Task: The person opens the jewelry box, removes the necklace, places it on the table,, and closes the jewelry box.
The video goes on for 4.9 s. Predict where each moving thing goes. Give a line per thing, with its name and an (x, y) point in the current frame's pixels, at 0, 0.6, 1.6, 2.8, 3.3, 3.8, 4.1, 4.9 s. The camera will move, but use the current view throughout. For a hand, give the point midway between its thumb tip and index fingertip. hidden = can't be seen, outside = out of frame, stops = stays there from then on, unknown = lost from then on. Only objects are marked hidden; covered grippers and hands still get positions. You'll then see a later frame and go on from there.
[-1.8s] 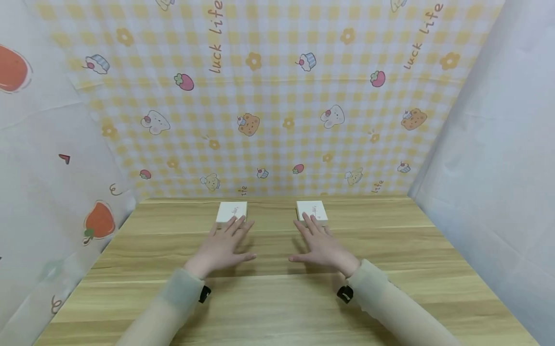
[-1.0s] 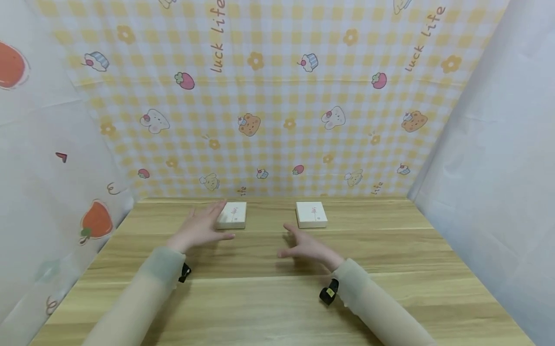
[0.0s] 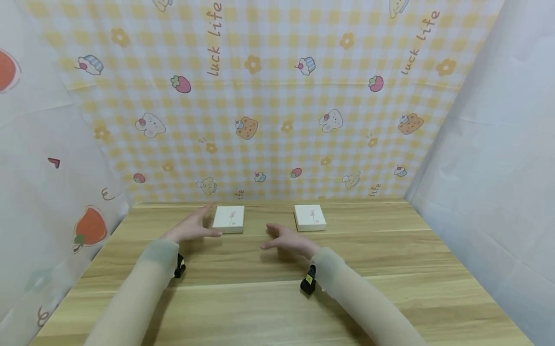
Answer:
white jewelry box base: (229, 223) (229, 222) (236, 226) (259, 247) (263, 250) (267, 252) (270, 250) (274, 243)
white box lid with pink print: (229, 217) (229, 218) (236, 221) (258, 239) (263, 244) (267, 246) (270, 243) (273, 235)
left hand: (212, 217) (219, 217) (227, 224) (249, 245) (253, 249) (257, 250) (260, 248) (264, 239)
right hand: (261, 236) (262, 234) (264, 233) (267, 241) (271, 245) (275, 247) (278, 245) (282, 236)

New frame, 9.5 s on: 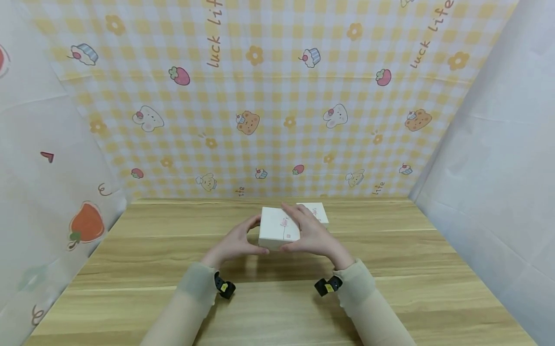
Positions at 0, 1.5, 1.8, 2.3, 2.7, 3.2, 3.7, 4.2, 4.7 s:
white box lid with pink print: (280, 225) (291, 214) (296, 217) (302, 221) (303, 222) (301, 224) (299, 229) (304, 237) (301, 246)
right hand: (278, 227) (289, 217) (294, 219) (300, 223) (302, 224) (301, 226) (300, 230) (304, 238) (301, 247)

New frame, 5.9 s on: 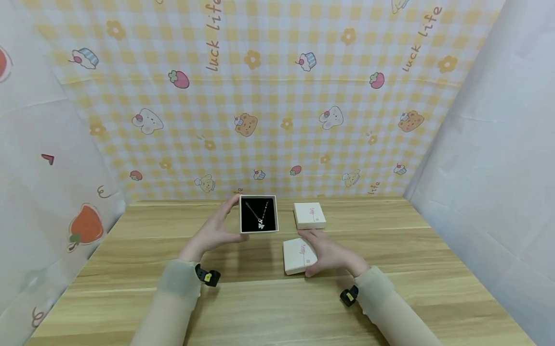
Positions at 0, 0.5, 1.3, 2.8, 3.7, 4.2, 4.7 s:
white jewelry box base: (258, 214) (259, 215) (260, 216) (261, 217) (260, 220) (260, 223) (257, 231)
black foam insert with butterfly necklace: (258, 214) (259, 215) (260, 216) (260, 217) (260, 220) (260, 223) (257, 230)
left hand: (242, 217) (243, 218) (244, 218) (244, 219) (245, 224) (246, 224) (245, 230)
right hand: (299, 254) (301, 257) (302, 259) (273, 217) (270, 222) (270, 225) (267, 231)

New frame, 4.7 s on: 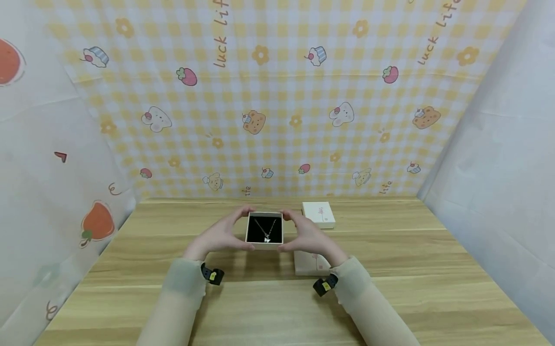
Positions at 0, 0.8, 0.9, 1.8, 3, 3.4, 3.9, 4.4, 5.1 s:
white jewelry box base: (265, 231) (265, 244) (265, 246) (263, 256) stops
black foam insert with butterfly necklace: (265, 230) (265, 243) (265, 244) (263, 253) stops
left hand: (252, 229) (252, 246) (252, 248) (250, 258) (250, 245) (251, 253) stops
right hand: (274, 230) (274, 242) (274, 244) (271, 254) stops

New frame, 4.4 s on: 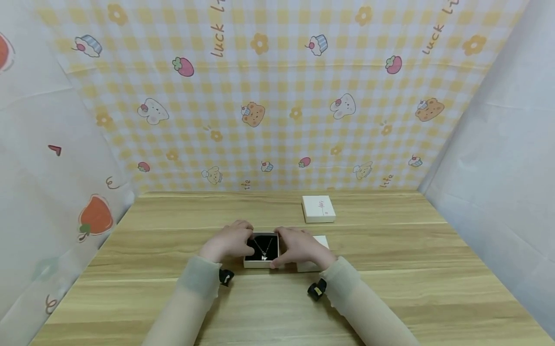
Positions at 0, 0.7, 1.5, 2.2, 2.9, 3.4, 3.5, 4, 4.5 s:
black foam insert with butterfly necklace: (262, 248) (262, 246) (262, 246) (262, 246) (262, 246) (262, 246) (262, 246) (262, 244) (262, 235)

